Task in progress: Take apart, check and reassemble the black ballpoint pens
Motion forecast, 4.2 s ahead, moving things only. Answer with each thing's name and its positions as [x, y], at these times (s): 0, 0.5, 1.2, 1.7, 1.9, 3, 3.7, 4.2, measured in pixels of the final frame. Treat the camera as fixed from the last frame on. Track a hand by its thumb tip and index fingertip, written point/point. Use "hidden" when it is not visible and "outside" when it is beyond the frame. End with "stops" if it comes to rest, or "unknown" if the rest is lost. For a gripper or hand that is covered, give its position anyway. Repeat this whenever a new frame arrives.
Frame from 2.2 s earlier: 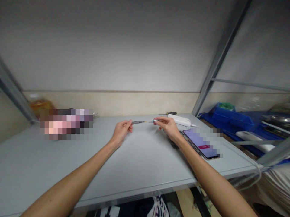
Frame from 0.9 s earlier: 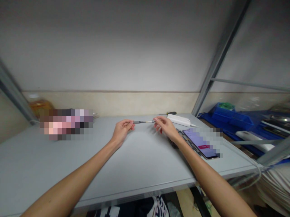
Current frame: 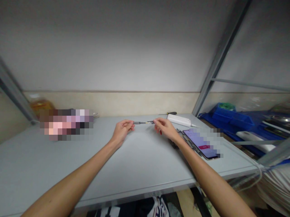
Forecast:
black ballpoint pen: [145, 122] [145, 123] [145, 126] [149, 124] [159, 127] [167, 129] stops
left hand: [135, 122]/[134, 123] [135, 123]/[134, 123] [136, 125]/[134, 126] [142, 128]/[140, 129] [149, 138]/[148, 138] [146, 138]/[145, 142] [143, 135]/[142, 139] [143, 135]/[142, 139]
right hand: [154, 121]/[152, 124] [153, 123]/[151, 123] [153, 126]/[153, 129] [157, 120]/[158, 123] [162, 114]/[161, 117] [170, 113]/[172, 122] [174, 111]/[173, 120] [170, 113]/[172, 120]

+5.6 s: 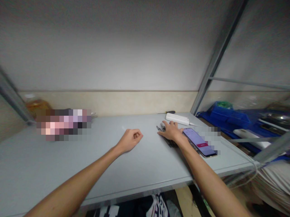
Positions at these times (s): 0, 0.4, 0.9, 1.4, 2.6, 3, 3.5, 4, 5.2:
bunch of black pens: [170, 140] [170, 140] [171, 139] [171, 139] [171, 139] [169, 138] [166, 136] hidden [136, 126]
left hand: [143, 136]/[141, 140] [142, 136]/[141, 140] [142, 136]/[141, 140] [142, 136]/[141, 140] [143, 137]/[142, 141] [143, 137]/[142, 142] [143, 137]/[142, 142] [149, 139]/[149, 129] [146, 135]/[145, 123]
right hand: [159, 132]/[163, 122] [159, 133]/[163, 123] [159, 132]/[165, 123] [160, 132]/[164, 126] [157, 131]/[160, 126] [158, 134]/[158, 126] [158, 135]/[156, 127] [147, 118]/[148, 111] [129, 125]/[137, 109]

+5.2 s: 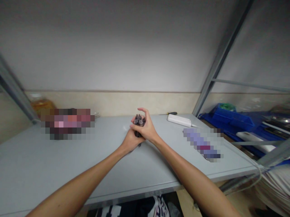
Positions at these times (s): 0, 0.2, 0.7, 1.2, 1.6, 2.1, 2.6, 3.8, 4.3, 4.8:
bunch of black pens: [140, 130] [140, 131] [141, 133] [141, 132] [141, 134] [140, 133] [138, 133] [137, 136] stops
left hand: [147, 137]/[146, 124] [147, 136]/[146, 125] [147, 139]/[144, 123] [149, 138]/[144, 121] [149, 140]/[144, 122] [146, 138]/[147, 127] [143, 137]/[144, 123] [134, 141]/[137, 131] [136, 144]/[138, 136] [134, 142]/[137, 135]
right hand: [131, 126]/[138, 111] [131, 126]/[138, 111] [133, 122]/[137, 115] [134, 121]/[139, 116] [134, 122]/[138, 119] [133, 124]/[137, 120] [139, 119]/[137, 123] [140, 139]/[135, 130] [143, 139]/[142, 136] [143, 139]/[137, 137]

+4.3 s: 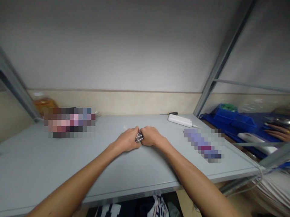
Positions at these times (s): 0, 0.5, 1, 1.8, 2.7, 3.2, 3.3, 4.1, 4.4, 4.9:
bunch of black pens: [139, 137] [138, 137] [137, 135] [137, 134] [107, 137] [103, 142] [103, 143] [101, 143] [99, 143] [97, 143]
black ballpoint pen: hidden hidden hidden hidden hidden [107, 150] [107, 150] [112, 147] [122, 145] [127, 140]
left hand: [137, 143]/[138, 135] [134, 142]/[137, 134] [136, 140]/[138, 134] [139, 139]/[140, 126] [109, 141]/[109, 135] [116, 141]/[107, 133] [117, 141]/[107, 132] [113, 142]/[110, 126] [108, 140]/[106, 130] [107, 140]/[106, 133]
right hand: [144, 138]/[142, 135] [143, 138]/[138, 136] [138, 122]/[137, 126] [140, 119]/[133, 124] [135, 127]/[135, 121] [130, 136]/[131, 126] [128, 140]/[128, 129] [122, 148]/[119, 144] [130, 140]/[128, 141] [134, 138]/[132, 138]

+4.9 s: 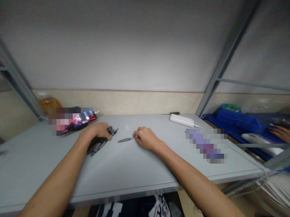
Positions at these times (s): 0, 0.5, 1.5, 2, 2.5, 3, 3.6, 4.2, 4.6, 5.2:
black ballpoint pen: [129, 139] [130, 138] [131, 138] [131, 138] [131, 139] [131, 139] [131, 139] [136, 134] [148, 132] [145, 133]
left hand: [110, 139]/[108, 132] [106, 142]/[109, 125] [112, 138]/[111, 124] [111, 132]/[109, 131] [112, 132]/[110, 132] [116, 137]/[114, 124] [111, 136]/[110, 123] [118, 131]/[116, 120] [145, 133]/[145, 131] [141, 132]/[141, 133]
right hand: [136, 137]/[134, 137] [138, 136]/[137, 137] [139, 136]/[137, 136] [139, 136]/[137, 136] [139, 137]/[136, 136] [138, 136]/[136, 136] [139, 137]/[137, 136] [141, 134]/[141, 136] [151, 130]/[150, 136] [144, 134]/[151, 140]

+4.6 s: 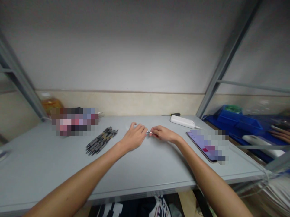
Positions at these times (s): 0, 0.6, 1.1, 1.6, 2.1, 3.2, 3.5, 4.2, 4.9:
black ballpoint pen: [148, 133] [145, 134] [145, 134] [147, 130] [147, 127] [150, 126] [150, 124] [148, 119] [148, 119]
left hand: [145, 134]/[146, 132] [142, 133]/[141, 134] [139, 136]/[140, 138] [144, 129]/[143, 134] [142, 126]/[141, 126] [141, 125]/[139, 126] [140, 123]/[139, 123] [135, 120]/[134, 121] [135, 120]/[134, 121]
right hand: [152, 132]/[150, 137] [145, 135]/[151, 141] [148, 133]/[149, 135] [150, 132]/[150, 132] [150, 128]/[150, 132] [152, 127]/[152, 126] [153, 125]/[153, 124] [158, 120]/[158, 118] [158, 120]/[158, 119]

